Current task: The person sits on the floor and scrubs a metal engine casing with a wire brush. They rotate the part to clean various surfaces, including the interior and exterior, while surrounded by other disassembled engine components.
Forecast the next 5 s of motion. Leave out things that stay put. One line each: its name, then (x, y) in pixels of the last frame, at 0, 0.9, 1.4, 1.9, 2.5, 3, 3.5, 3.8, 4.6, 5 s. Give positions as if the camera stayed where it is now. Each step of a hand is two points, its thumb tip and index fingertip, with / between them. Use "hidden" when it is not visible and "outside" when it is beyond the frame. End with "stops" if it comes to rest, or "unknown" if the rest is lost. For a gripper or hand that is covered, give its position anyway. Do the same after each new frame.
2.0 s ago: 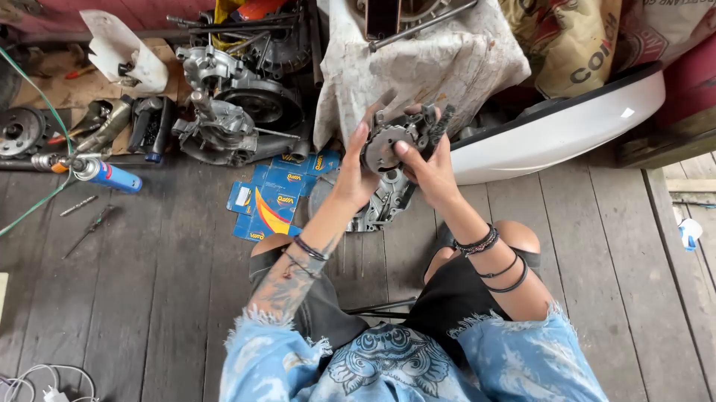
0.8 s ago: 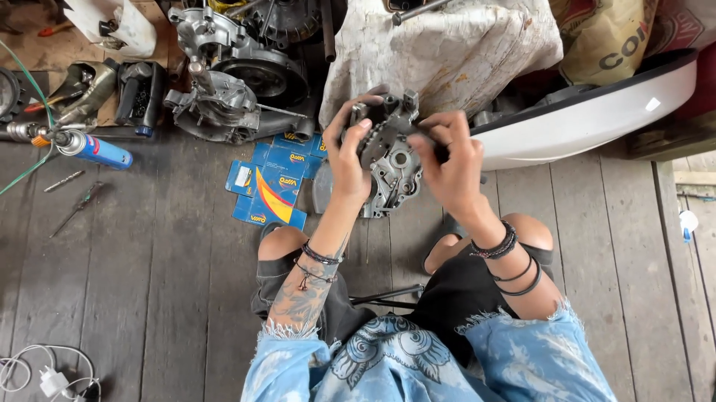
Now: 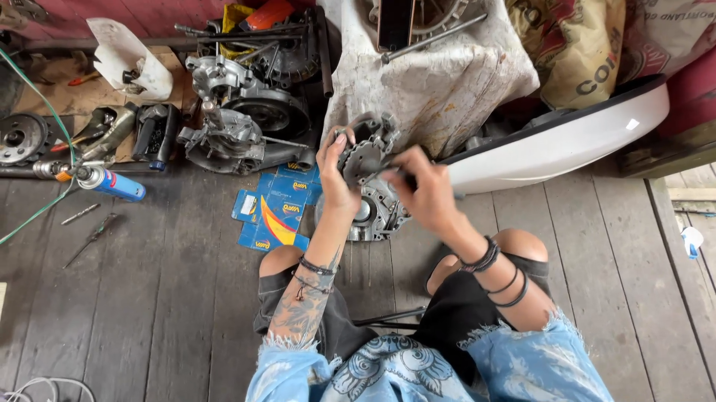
left hand: (343, 133)/(353, 144) (353, 136)/(361, 150) (347, 131)/(366, 147) (353, 129)/(374, 149) (339, 135)/(361, 146) (346, 137)/(370, 142) (344, 144)/(361, 142) (350, 174)/(359, 157) (327, 139)/(331, 117) (328, 138)/(349, 133)
right hand: (384, 174)/(393, 166) (402, 164)/(409, 158) (385, 188)/(390, 177) (379, 190)/(385, 182) (379, 190)/(385, 181) (380, 185)/(389, 176) (393, 169)/(405, 171) (404, 166)/(419, 167) (413, 153)/(414, 143) (402, 164)/(399, 156)

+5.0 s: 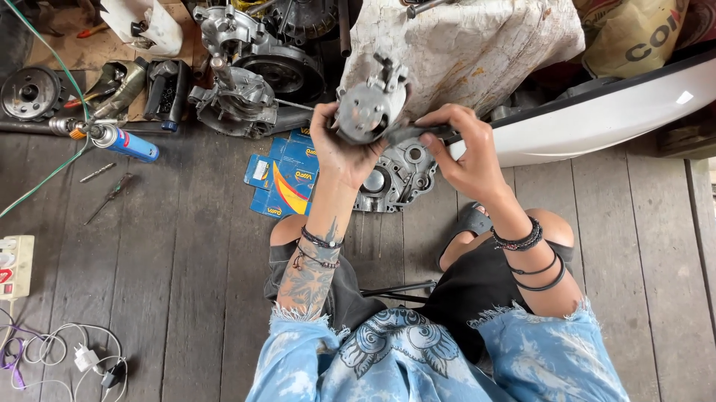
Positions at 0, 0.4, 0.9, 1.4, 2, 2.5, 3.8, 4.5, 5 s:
left hand: (343, 102)/(366, 96) (301, 92)/(322, 61) (303, 97)/(311, 70) (331, 96)/(316, 86) (358, 108)/(344, 93) (370, 108)/(347, 88) (328, 106)/(321, 97) (328, 109)/(315, 94) (351, 117)/(339, 99)
right hand: (422, 133)/(420, 124) (417, 148)/(401, 127) (387, 158)/(388, 146) (383, 157)/(389, 170) (391, 156)/(397, 173) (390, 156)/(394, 174) (385, 155)/(388, 169) (390, 153)/(392, 166) (391, 155)/(393, 167)

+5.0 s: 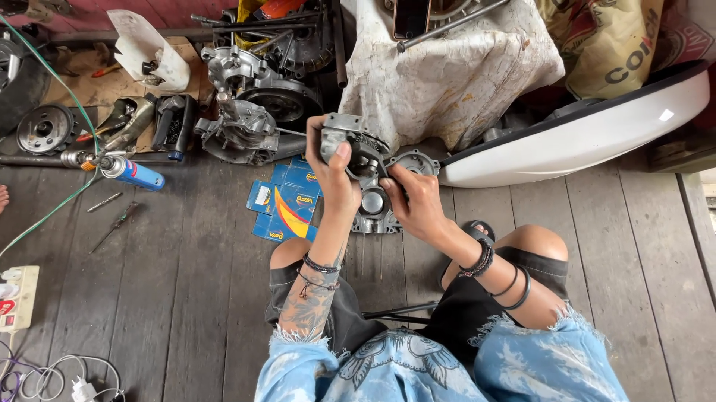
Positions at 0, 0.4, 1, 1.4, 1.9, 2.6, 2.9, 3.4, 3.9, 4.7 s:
left hand: (346, 144)/(335, 128) (336, 140)/(326, 123) (309, 120)/(330, 122) (301, 117)/(328, 113) (362, 133)/(360, 134) (366, 134)/(366, 143) (306, 117)/(318, 123) (305, 121)/(324, 116) (307, 117)/(329, 111) (333, 118)/(355, 119)
right hand: (386, 178)/(389, 189) (388, 181)/(391, 193) (389, 189)/(384, 209) (378, 202)/(385, 220) (395, 186)/(400, 206) (400, 189)/(408, 209) (386, 196)/(396, 216) (388, 196)/(395, 217) (382, 201)/(395, 215) (392, 189)/(404, 203)

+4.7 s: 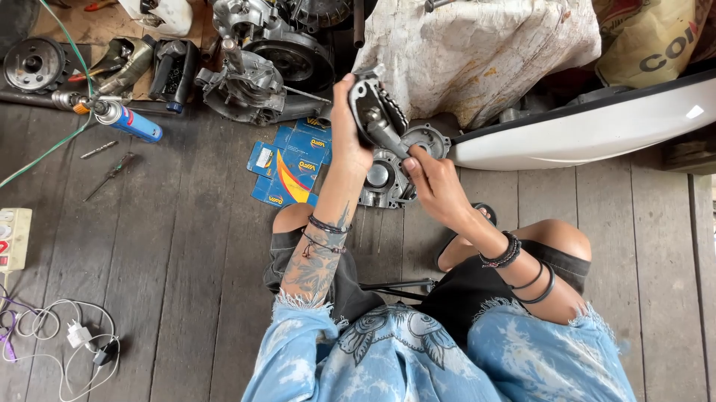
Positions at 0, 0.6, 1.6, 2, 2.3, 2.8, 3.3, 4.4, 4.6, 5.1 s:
left hand: (352, 76)/(375, 80) (349, 78)/(353, 89) (362, 79)/(366, 91) (342, 74)/(346, 90) (362, 79)/(365, 94) (353, 71)/(356, 90) (330, 73)/(335, 96) (347, 75)/(357, 90) (367, 78)/(377, 87) (352, 78)/(374, 84)
right hand: (408, 160)/(419, 176) (399, 165)/(402, 183) (404, 161)/(397, 179) (396, 165)/(394, 186) (401, 162)/(397, 178) (405, 155)/(403, 180) (394, 164)/(400, 185) (396, 150)/(401, 124) (384, 158)/(389, 118) (386, 148)/(406, 133)

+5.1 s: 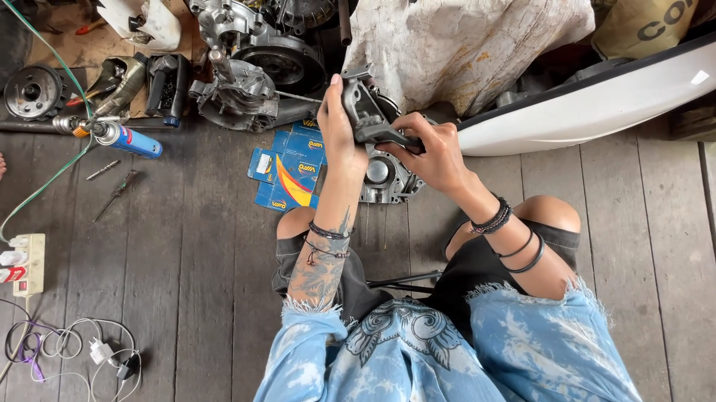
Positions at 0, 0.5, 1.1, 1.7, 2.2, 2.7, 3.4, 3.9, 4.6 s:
left hand: (337, 79)/(361, 83) (356, 80)/(352, 83) (327, 92)/(312, 97) (332, 98)/(309, 81) (376, 120)/(351, 106) (378, 125)/(356, 111) (366, 127)/(358, 107) (389, 133)/(379, 115) (388, 134)/(380, 115)
right hand: (378, 147)/(397, 130) (389, 130)/(422, 111) (396, 150)/(402, 169) (393, 147)/(404, 165) (403, 135)/(413, 160) (386, 152)/(401, 175) (420, 119)/(427, 123) (398, 136)/(425, 129) (394, 137)/(420, 131)

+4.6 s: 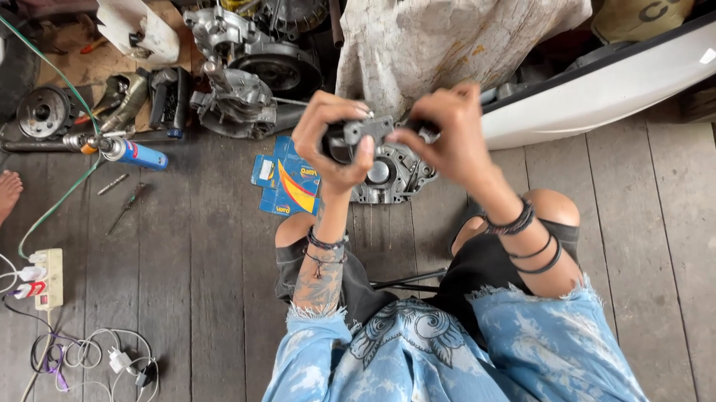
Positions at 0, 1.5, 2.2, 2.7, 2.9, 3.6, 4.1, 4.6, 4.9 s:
left hand: (373, 137)/(365, 119) (368, 147)/(367, 125) (357, 138)/(364, 125) (395, 138)/(392, 123) (382, 134)/(380, 116) (365, 130)/(363, 116) (325, 130)/(331, 115) (350, 136)/(342, 119) (354, 138)/(349, 120)
right hand: (386, 138)/(411, 131) (386, 145)/(409, 133) (388, 141)/(423, 132) (385, 147)/(413, 139) (389, 146)/(418, 145) (378, 148)/(412, 146) (382, 148)/(423, 145) (378, 143)/(418, 163) (385, 143)/(425, 163)

